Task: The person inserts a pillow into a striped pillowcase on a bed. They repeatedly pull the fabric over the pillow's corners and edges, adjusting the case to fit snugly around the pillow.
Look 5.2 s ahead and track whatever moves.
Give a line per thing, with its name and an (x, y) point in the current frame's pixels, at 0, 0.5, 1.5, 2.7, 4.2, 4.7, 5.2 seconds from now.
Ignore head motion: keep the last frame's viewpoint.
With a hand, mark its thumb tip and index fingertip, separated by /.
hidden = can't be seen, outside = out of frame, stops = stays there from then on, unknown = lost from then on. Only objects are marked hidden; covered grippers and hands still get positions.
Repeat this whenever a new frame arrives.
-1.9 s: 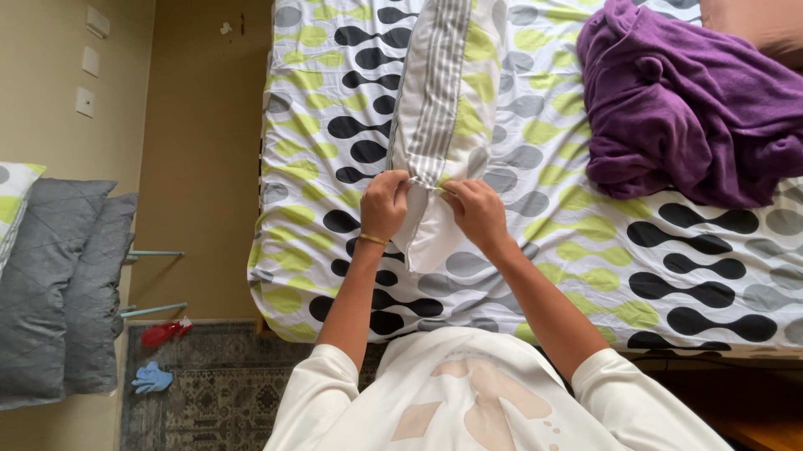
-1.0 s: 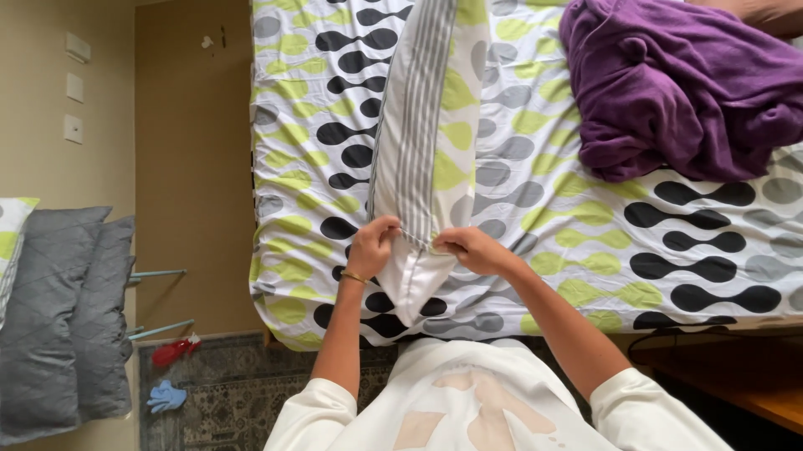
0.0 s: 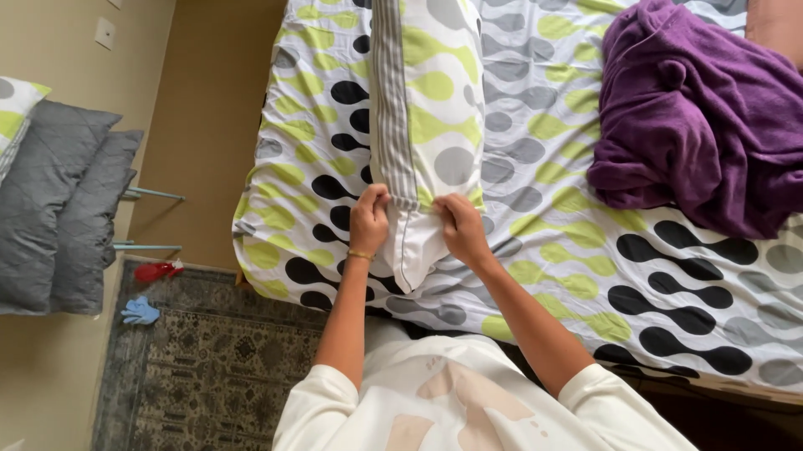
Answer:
white pillow in patterned striped pillowcase: (427, 128) (452, 125) (446, 151) (429, 142) (446, 149) (451, 116) (455, 117)
left hand: (387, 194)/(389, 195) (420, 223)/(430, 222) (410, 226)/(420, 227) (405, 209)/(403, 204) (423, 242)/(425, 248) (355, 214)/(354, 221) (405, 178)/(405, 162)
right hand: (441, 207)/(431, 209) (471, 198)/(466, 196) (460, 191)/(452, 193) (453, 216)/(444, 218) (477, 156)/(478, 167) (417, 172)/(426, 173) (449, 189)/(456, 169)

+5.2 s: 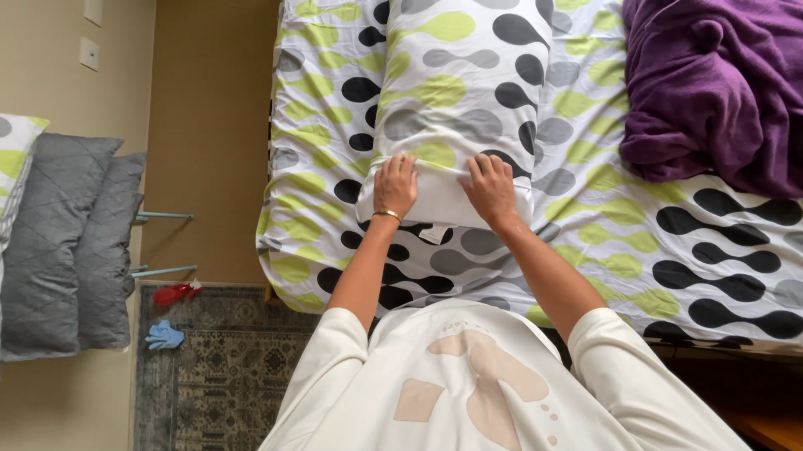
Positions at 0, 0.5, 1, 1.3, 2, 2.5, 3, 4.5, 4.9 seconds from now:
white pillow in patterned striped pillowcase: (460, 105) (460, 105) (454, 111) (448, 121) (440, 113) (461, 105) (437, 111) (413, 126) (453, 104)
left hand: (415, 174)/(414, 158) (402, 176)/(407, 178) (406, 206)/(412, 202) (409, 217)/(412, 211) (426, 198)/(408, 172) (427, 169)/(425, 150) (451, 206)/(435, 171) (425, 188)/(430, 199) (485, 121)/(494, 124)
right hand: (462, 180)/(468, 158) (468, 177)/(465, 181) (474, 200)/(466, 204) (473, 226)/(468, 228) (495, 174)/(514, 174) (446, 151)/(467, 138) (486, 190)/(479, 153) (457, 212)/(459, 184) (489, 129)/(495, 128)

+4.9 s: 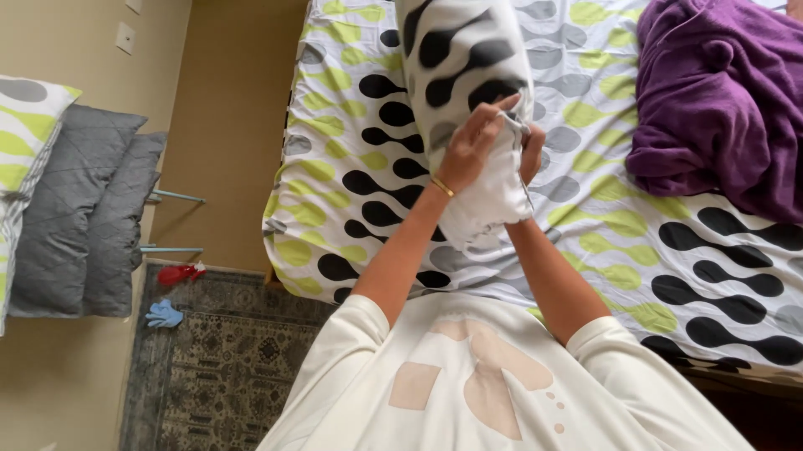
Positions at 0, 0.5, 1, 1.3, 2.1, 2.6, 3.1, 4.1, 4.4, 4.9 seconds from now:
white pillow in patterned striped pillowcase: (470, 103) (463, 113) (447, 129) (462, 126) (447, 153) (452, 154) (446, 154) (493, 94) (460, 91) (474, 90)
left hand: (500, 122)/(509, 126) (429, 161)/(434, 174) (447, 155)/(446, 170) (458, 181)/(456, 195) (442, 223)/(443, 239) (442, 243)/(442, 260) (435, 266)/(429, 278) (390, 167)/(395, 180) (385, 184)/(383, 193) (426, 159)/(426, 141)
right hand: (503, 130)/(509, 130) (481, 157)/(482, 153) (480, 205)/(473, 201) (503, 203)/(501, 195) (480, 265)/(473, 267) (480, 280)/(479, 286) (480, 283)/(477, 284) (410, 126)/(416, 129) (455, 175)/(459, 177) (491, 145)/(489, 139)

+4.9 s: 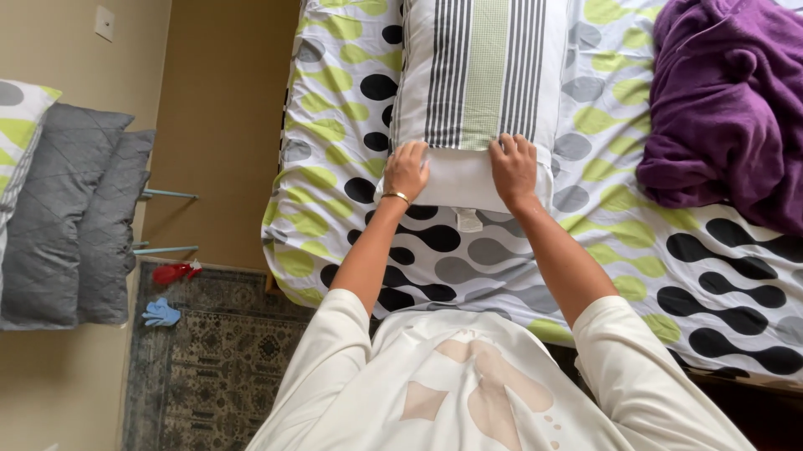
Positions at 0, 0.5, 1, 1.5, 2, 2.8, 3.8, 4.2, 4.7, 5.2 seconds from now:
white pillow in patterned striped pillowcase: (477, 93) (477, 95) (474, 93) (487, 103) (468, 109) (475, 123) (478, 140) (453, 143) (489, 141) (472, 148)
left hand: (427, 163)/(427, 145) (422, 177)/(425, 182) (433, 147)/(435, 143) (439, 193)/(448, 196) (421, 203)/(438, 202) (425, 220)/(422, 220) (435, 210)/(428, 177) (419, 187)/(424, 172) (467, 181)/(474, 169) (427, 193)/(431, 182)
right hand: (494, 149)/(492, 143) (509, 154)/(497, 153) (504, 145)/(494, 146) (513, 164)/(498, 155) (498, 188)/(489, 194) (534, 211)/(526, 191) (418, 201)/(417, 195) (471, 212)/(465, 188) (493, 205)/(503, 193) (469, 205)/(471, 197)

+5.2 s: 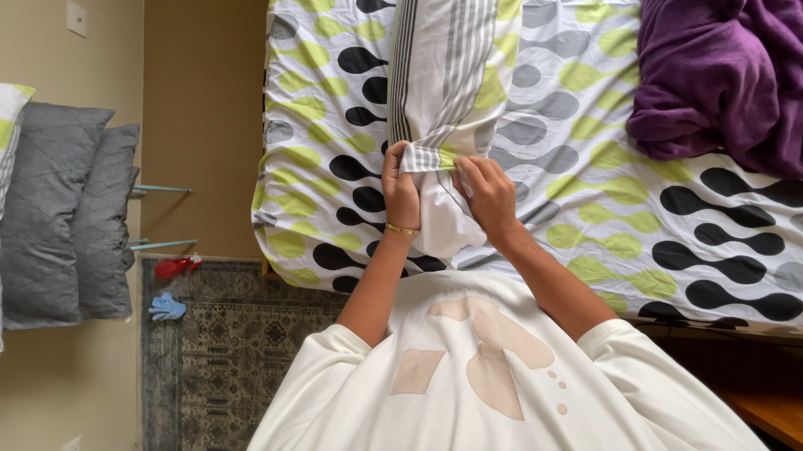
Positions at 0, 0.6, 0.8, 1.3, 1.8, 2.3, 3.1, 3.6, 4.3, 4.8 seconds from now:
white pillow in patterned striped pillowcase: (452, 105) (444, 102) (445, 111) (453, 127) (449, 139) (435, 150) (444, 152) (441, 150) (447, 130) (462, 88)
left hand: (410, 158)/(414, 145) (424, 164)/(430, 152) (429, 166)/(431, 166) (420, 203)/(430, 211) (412, 218)/(422, 224) (407, 243)/(419, 247) (416, 284)/(424, 284) (416, 289)/(414, 295) (426, 73)/(428, 87) (391, 132)/(389, 128)
right hand: (453, 168)/(454, 159) (489, 149)/(489, 142) (488, 163)/(486, 162) (482, 206)/(479, 202) (475, 232)/(471, 230) (470, 267)/(465, 272) (472, 278)/(465, 281) (471, 309)/(470, 305) (488, 136)/(478, 156) (444, 164)/(449, 162)

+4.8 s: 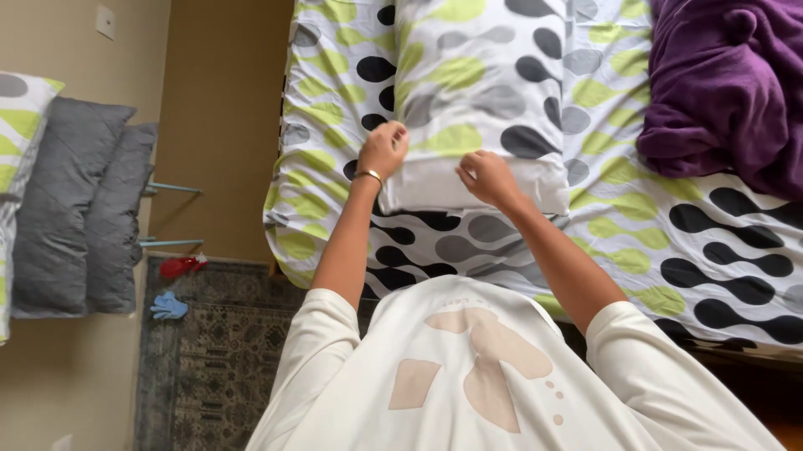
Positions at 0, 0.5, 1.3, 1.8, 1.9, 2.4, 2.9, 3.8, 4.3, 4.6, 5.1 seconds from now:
white pillow in patterned striped pillowcase: (479, 98) (484, 104) (482, 119) (479, 120) (480, 117) (478, 120) (470, 112) (491, 107) (503, 84) (508, 93) (508, 108)
left hand: (407, 139)/(405, 135) (442, 170)/(441, 161) (434, 199)/(437, 203) (427, 211)/(428, 209) (431, 204)/(431, 201) (496, 199)/(496, 193) (482, 212)/(479, 211) (389, 166)/(377, 173) (474, 167)/(462, 159) (487, 182)/(486, 163) (462, 149)/(464, 147)
right hand: (459, 171)/(464, 169) (488, 178)/(493, 151) (497, 215)/(491, 220) (487, 220)/(489, 218) (513, 209)/(505, 200) (535, 191)/(534, 191) (518, 216)/(512, 219) (502, 184)/(537, 177) (500, 152)/(507, 144) (491, 168)/(499, 147) (514, 177)/(511, 177)

